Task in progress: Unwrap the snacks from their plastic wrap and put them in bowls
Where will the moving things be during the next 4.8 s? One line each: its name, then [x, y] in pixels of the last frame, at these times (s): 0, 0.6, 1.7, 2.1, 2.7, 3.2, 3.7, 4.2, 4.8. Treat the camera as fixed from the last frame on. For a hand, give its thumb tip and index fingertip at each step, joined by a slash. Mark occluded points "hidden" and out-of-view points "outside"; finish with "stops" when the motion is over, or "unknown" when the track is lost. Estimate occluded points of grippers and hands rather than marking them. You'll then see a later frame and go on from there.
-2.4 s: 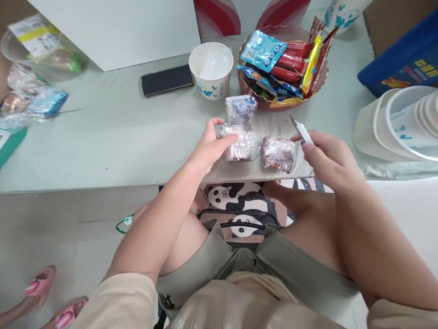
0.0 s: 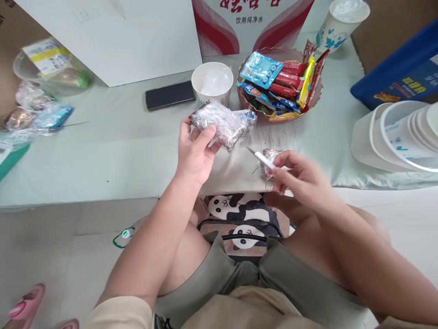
dark brown cocoa wafer packet: [218, 124] [239, 165] [222, 158] [223, 158] [221, 159] [213, 151] [205, 162] [210, 168] [206, 165]
clear plastic wrap sheet: [219, 123] [240, 164] [211, 151] [218, 154] [214, 154] [209, 148] [201, 160] [214, 177] [203, 168]
white utility knife: [268, 164] [312, 151] [317, 156] stops
left hand: [222, 128]/[203, 117] [235, 169]/[233, 156] [199, 145]/[198, 147] [194, 142]/[190, 130] [191, 129]/[193, 133] [156, 108]/[167, 117] [168, 142]/[169, 146] [187, 173]/[191, 161] [181, 133]/[188, 134]
right hand: [270, 169]/[277, 167] [301, 152]/[299, 144] [234, 160]/[228, 155] [246, 142]/[243, 140] [237, 155]/[232, 158] [258, 152]/[250, 144] [237, 169]/[234, 171] [247, 179]/[246, 167] [216, 175]/[202, 154]

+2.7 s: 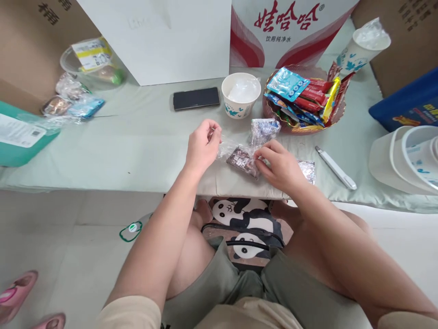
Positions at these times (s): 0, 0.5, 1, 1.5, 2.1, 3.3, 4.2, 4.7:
dark brown cocoa wafer packet: [243, 161] [238, 153] [231, 162] [233, 169] [226, 166] [311, 81] [305, 92] [305, 92]
clear plastic wrap sheet: [237, 156] [235, 149] [227, 160] [234, 179] [225, 168] [242, 163] [242, 161] [250, 138]
left hand: [219, 130]/[220, 134] [196, 107]/[199, 117] [201, 139]/[199, 143] [211, 172]/[215, 160] [208, 133]/[214, 135] [220, 129]/[223, 134] [209, 118]/[203, 129] [226, 123]/[221, 127]
right hand: [259, 159]/[254, 161] [282, 158]/[275, 150] [261, 172]/[257, 174] [266, 184]/[264, 172] [234, 177]/[223, 155] [306, 104]/[322, 75] [296, 136]/[296, 133] [289, 132]/[282, 127]

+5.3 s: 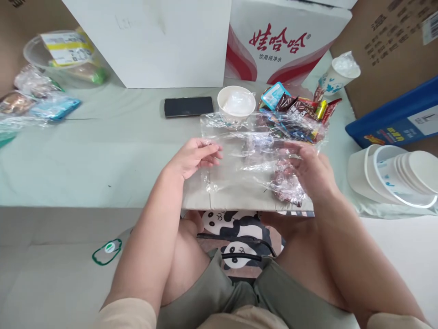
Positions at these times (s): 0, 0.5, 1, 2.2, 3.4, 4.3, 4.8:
clear plastic wrap sheet: [257, 155] [256, 149] [245, 161] [242, 178] [256, 152] [262, 160] [269, 155]
left hand: [223, 144]/[218, 148] [214, 144]/[209, 143] [211, 138]/[206, 140] [214, 168]/[234, 149] [251, 163]/[242, 162] [247, 158]/[239, 155] [255, 171]/[248, 143]
right hand: [293, 146]/[285, 146] [301, 158]/[308, 150] [285, 154]/[292, 154] [264, 169]/[267, 142] [265, 152]/[264, 154] [272, 153]/[272, 151] [280, 157]/[292, 136]

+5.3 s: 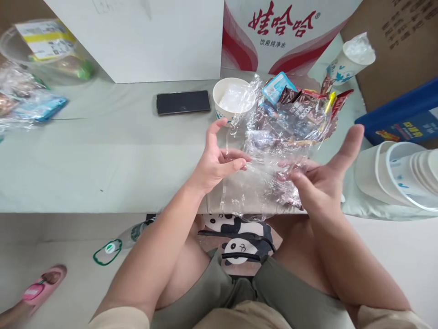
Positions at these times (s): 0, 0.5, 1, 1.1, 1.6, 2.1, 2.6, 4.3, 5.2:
clear plastic wrap sheet: [270, 151] [262, 157] [262, 169] [259, 177] [246, 163] [258, 159] [272, 181] [252, 153] [234, 106]
left hand: [248, 164]/[231, 121] [239, 168]/[248, 157] [246, 174]/[238, 177] [243, 171]/[238, 171] [227, 143]/[213, 123] [249, 167]/[245, 161] [235, 161]/[238, 165] [234, 160]/[234, 150] [216, 145]/[214, 143]
right hand: [285, 172]/[330, 125] [273, 171]/[271, 155] [273, 188]/[280, 193] [279, 179]/[282, 186] [267, 170]/[274, 169] [265, 170]/[267, 167] [305, 169]/[294, 174] [247, 161]/[255, 140] [212, 91]/[223, 97]

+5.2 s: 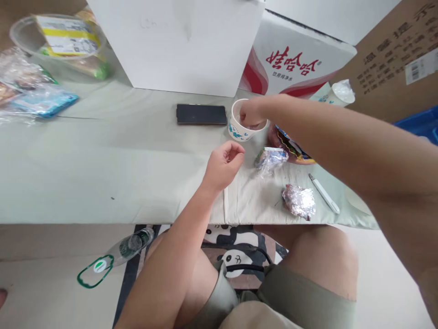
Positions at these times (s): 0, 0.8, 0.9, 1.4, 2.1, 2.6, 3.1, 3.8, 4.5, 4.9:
clear plastic wrap sheet: [252, 123] [251, 114] stops
red-brown cookie packets: [299, 201] [296, 191] [289, 190] [279, 174] [281, 187] [279, 187] [283, 195] [283, 202] [284, 182] [279, 184]
clear plastic wrap sheet: [299, 201] [297, 191] [290, 190] [279, 174] [282, 189] [281, 188] [283, 195] [299, 197] [302, 182] [289, 188]
white utility knife: [324, 194] [324, 194] [324, 194] [322, 187] [295, 194] [302, 200] [327, 194] stops
left hand: [244, 158]/[243, 156] [292, 188]/[281, 178] [295, 194]/[281, 176] [277, 181]/[265, 161] [286, 195]/[272, 172] [283, 192]/[272, 172] [271, 189]/[276, 177] [274, 200]/[278, 188] [269, 183]/[276, 187] [252, 180]/[261, 180]
right hand: [235, 109]/[246, 116] [285, 199]/[288, 178] [278, 199]/[279, 178] [316, 189]/[319, 183] [295, 191]/[298, 206] [306, 200]/[304, 208] [288, 202]/[281, 185] [320, 180]/[302, 183] [329, 192]/[323, 175] [309, 194]/[302, 196]

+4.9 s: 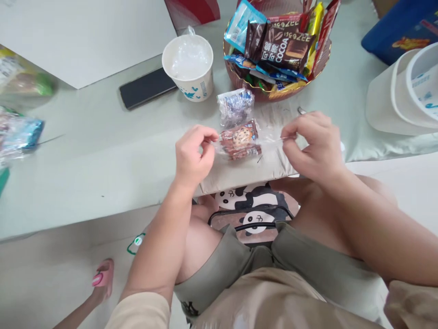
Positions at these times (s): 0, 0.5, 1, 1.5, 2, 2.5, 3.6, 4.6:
red-brown cookie packets: [240, 140] [234, 144] [238, 153] [238, 155] [256, 145] [347, 79] outside outside
clear plastic wrap sheet: [250, 140] [238, 149] [236, 166] [232, 171] [225, 168] [216, 162] [216, 159] [225, 150]
left hand: [208, 146]/[216, 142] [213, 145]/[213, 139] [215, 155]/[216, 157] [217, 148]/[213, 157] [202, 135]/[197, 142] [201, 135]/[196, 142] [208, 137]/[203, 148] [183, 123]/[185, 129]
right hand: [285, 139]/[276, 145] [269, 160]/[261, 158] [251, 190]/[255, 193] [247, 166]/[240, 157] [246, 159]/[247, 129] [331, 93]/[349, 51] unknown

